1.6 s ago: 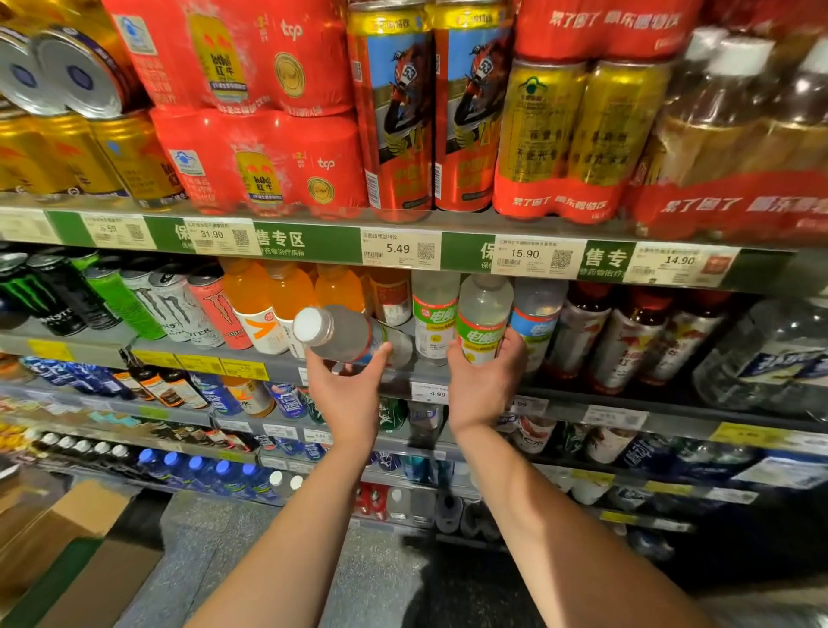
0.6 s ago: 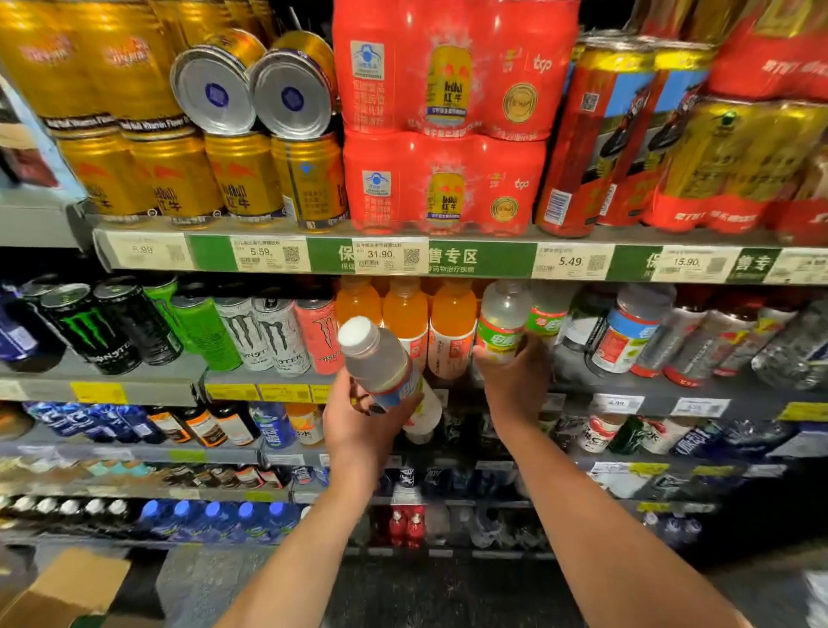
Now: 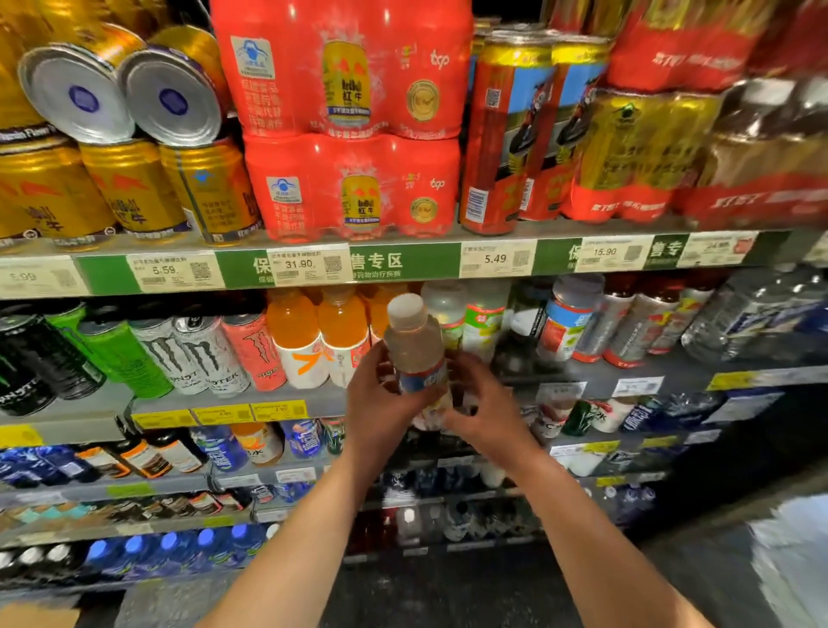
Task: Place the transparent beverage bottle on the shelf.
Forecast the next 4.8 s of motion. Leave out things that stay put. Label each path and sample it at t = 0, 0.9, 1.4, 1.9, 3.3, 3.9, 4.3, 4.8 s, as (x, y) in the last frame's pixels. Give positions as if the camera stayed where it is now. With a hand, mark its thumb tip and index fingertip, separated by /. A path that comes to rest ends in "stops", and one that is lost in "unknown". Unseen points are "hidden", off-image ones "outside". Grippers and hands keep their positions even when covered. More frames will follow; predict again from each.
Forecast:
transparent beverage bottle with blue and white label: (417, 359) (522, 321) (515, 318) (517, 357) stops
transparent beverage bottle with green and white label: (446, 315) (448, 323) (443, 323) (452, 365) stops
blue beverage bottle with blue cap: hidden (655, 413) (655, 413) (655, 413) (655, 413) (645, 404) stops
left hand: (438, 388)/(406, 346) (470, 348)/(427, 330) (468, 342)/(426, 326) (464, 367)/(425, 353) (666, 460)/(630, 445) (608, 417)/(568, 405) (588, 424)/(568, 416) (542, 423)/(508, 414)
right hand: (426, 406)/(439, 357) (516, 348)/(543, 323) (507, 345)/(542, 323) (538, 370)/(566, 355) (682, 450)/(692, 442) (633, 418)/(665, 407) (618, 411)/(652, 408) (624, 408)/(655, 406)

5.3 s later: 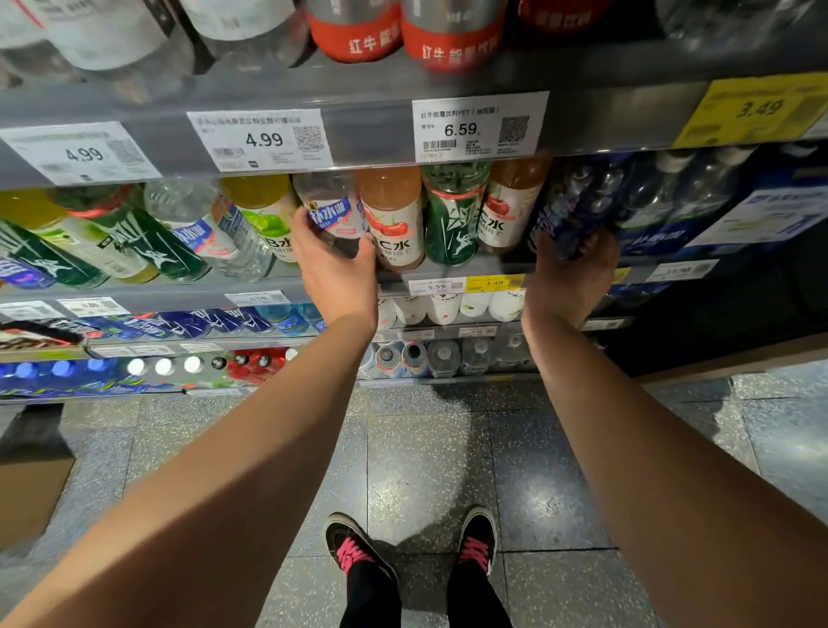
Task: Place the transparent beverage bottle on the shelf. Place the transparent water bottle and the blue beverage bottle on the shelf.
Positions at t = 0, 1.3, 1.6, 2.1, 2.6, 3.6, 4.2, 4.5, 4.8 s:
blue beverage bottle with blue cap: (569, 207) (566, 262) (426, 272) (331, 217) (321, 214) stops
transparent water bottle with blue and pink label: (333, 214) (330, 241) (247, 292) (185, 324) (231, 307) (418, 315) (583, 216) (577, 195) (575, 198)
transparent water bottle with blue and pink label: (210, 230) (210, 230) (210, 230) (210, 230) (210, 230) (199, 217) (207, 228) stops
left hand: (367, 235)/(308, 208) (370, 271)/(310, 240) (323, 319)/(293, 321) (239, 360)/(213, 355) (270, 359)/(227, 331) (241, 229)/(181, 225) (267, 254)/(198, 254) (362, 280)/(320, 268) (417, 265)/(374, 241)
right hand: (541, 233)/(584, 228) (505, 283)/(538, 266) (384, 308)/(420, 294) (307, 247)/(355, 213) (303, 256)/(311, 263) (388, 350)/(410, 321) (537, 231)/(598, 232) (545, 209)/(613, 196) (548, 208)/(601, 221)

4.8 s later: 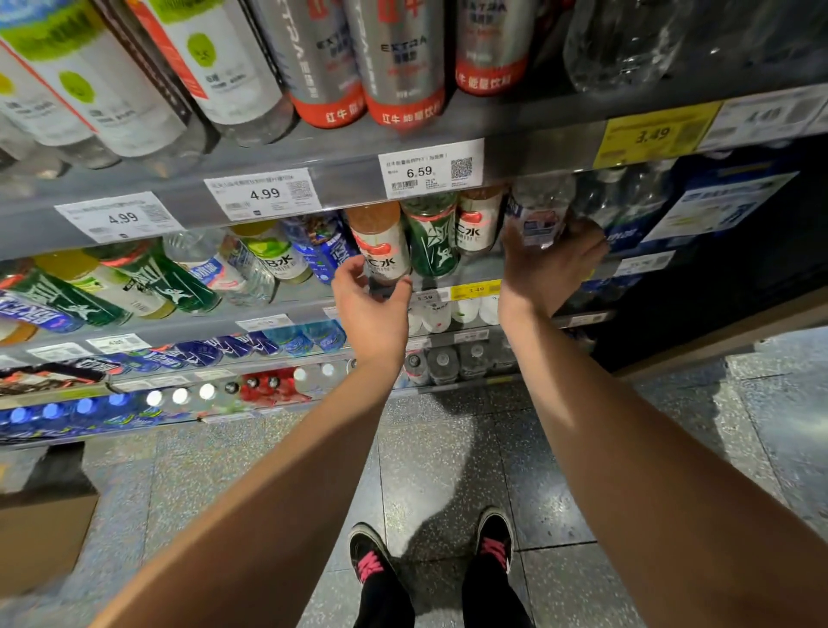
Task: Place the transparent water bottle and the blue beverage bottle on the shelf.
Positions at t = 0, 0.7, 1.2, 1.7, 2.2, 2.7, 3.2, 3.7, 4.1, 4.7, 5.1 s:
transparent water bottle with blue and pink label: (220, 267) (220, 267) (220, 267) (220, 267) (211, 255) (159, 295) (111, 346) (178, 322) (337, 297) (479, 221) (475, 215)
peach drink bottle with white label: (477, 220) (474, 209) (465, 210) (466, 217) (442, 280) (306, 293) (212, 263) (207, 267) stops
left hand: (403, 281)/(364, 263) (404, 244)/(354, 236) (388, 250)/(347, 242) (345, 267)/(302, 259) (249, 259)/(196, 261) (201, 291)/(136, 304) (140, 348)/(96, 345) (197, 345)/(167, 326) (325, 333)/(320, 300) (392, 268)/(354, 252) (374, 261)/(332, 250)
right hand: (511, 221)/(559, 228) (460, 236)/(498, 206) (443, 238)/(500, 209) (435, 239)/(481, 218) (400, 287)/(459, 257) (264, 313)/(311, 286) (202, 279)/(226, 255) (186, 327)/(203, 293) (298, 336)/(326, 296) (458, 248)/(500, 217) (448, 222)/(499, 191)

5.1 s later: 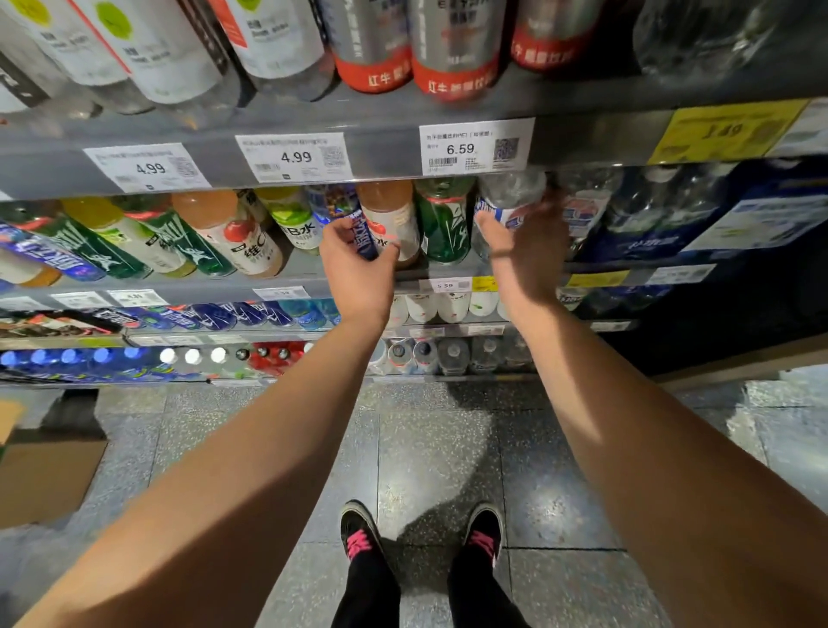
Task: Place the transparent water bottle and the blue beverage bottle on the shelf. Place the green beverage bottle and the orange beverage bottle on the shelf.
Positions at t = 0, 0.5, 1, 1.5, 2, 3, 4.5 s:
transparent water bottle with blue and pink label: (508, 205) (521, 216) stops
green beverage bottle with white cap: (444, 220) (445, 216) (449, 212) (436, 252) (226, 284) (81, 303) outside
orange beverage bottle with white cap: (23, 268) (23, 268) (23, 268) (23, 268) (23, 268) (16, 239) outside
left hand: (399, 242)/(357, 226) (367, 237)/(313, 223) (357, 229)/(315, 219) (320, 261)/(284, 244) (127, 307)/(92, 299) (6, 254)/outside outside
right hand: (480, 209)/(538, 182) (431, 239)/(481, 213) (411, 233)/(472, 209) (396, 270)/(452, 251) (180, 336)/(221, 287) (33, 334)/(74, 303) outside

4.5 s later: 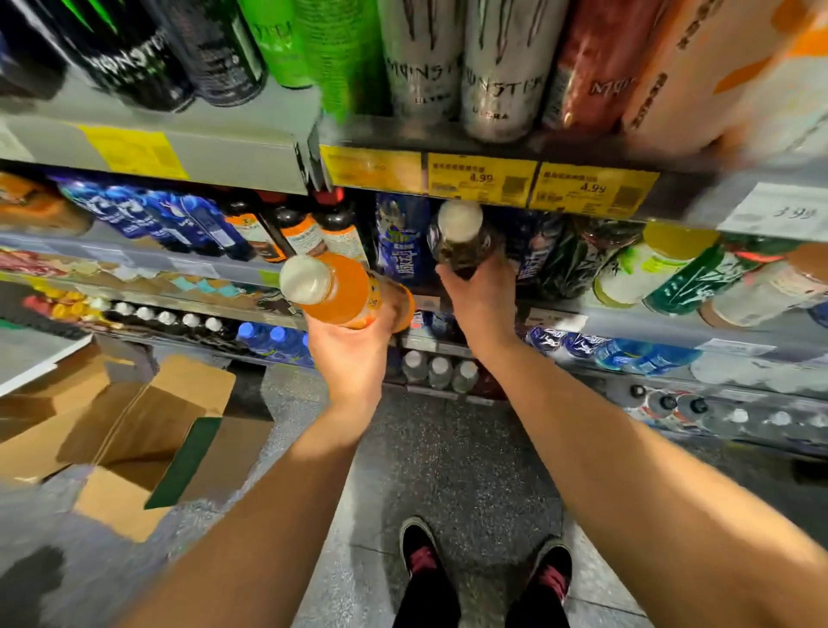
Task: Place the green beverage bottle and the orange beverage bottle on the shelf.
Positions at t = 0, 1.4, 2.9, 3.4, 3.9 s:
orange beverage bottle with white cap: (347, 293) (712, 382) outside outside outside
yellow beverage bottle with white cap: (647, 264) (654, 269) outside outside outside
left hand: (390, 293)/(351, 315) (673, 303)/(657, 266) outside outside outside
right hand: (437, 262)/(475, 234) (702, 393)/(717, 373) outside outside outside

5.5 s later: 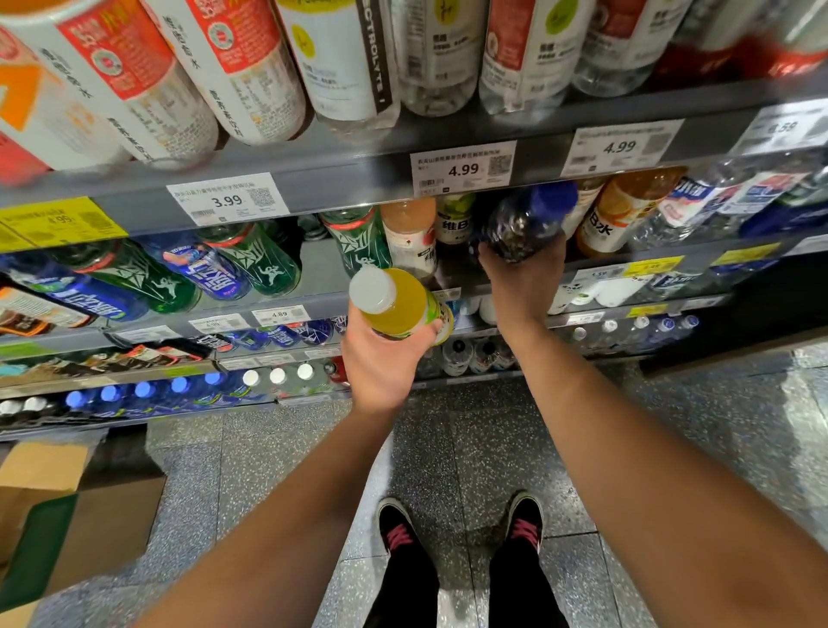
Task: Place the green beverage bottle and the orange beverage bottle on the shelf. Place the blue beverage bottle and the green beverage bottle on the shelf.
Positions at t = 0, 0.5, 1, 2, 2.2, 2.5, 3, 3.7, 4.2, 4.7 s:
blue beverage bottle with blue cap: (527, 220) (667, 285) (674, 270) (380, 313) (316, 309) (263, 321) (249, 323) (124, 278) (126, 262) (117, 274)
green beverage bottle with white cap: (129, 273) (129, 273) (129, 273) (129, 273) (129, 273) (131, 273) (113, 284) (15, 360) (40, 358) (119, 320)
yellow beverage bottle with white cap: (399, 306) (477, 240) (505, 206) (537, 226) stops
left hand: (440, 321)/(391, 295) (531, 250)/(481, 236) (559, 216)/(513, 218) (246, 306)/(223, 297) (192, 305)/(164, 301) (155, 278)/(101, 281) (153, 282)/(97, 288) (54, 360)/(17, 358) (69, 372)/(40, 358) (113, 365)/(106, 331)
right hand: (478, 246)/(534, 222) (597, 294)/(652, 273) (620, 295)/(647, 271) (332, 341)/(375, 317) (271, 337)/(306, 326) (234, 355)/(253, 326) (228, 358)/(233, 328) (100, 312)/(147, 274) (104, 290)/(164, 251) (87, 379)/(121, 331)

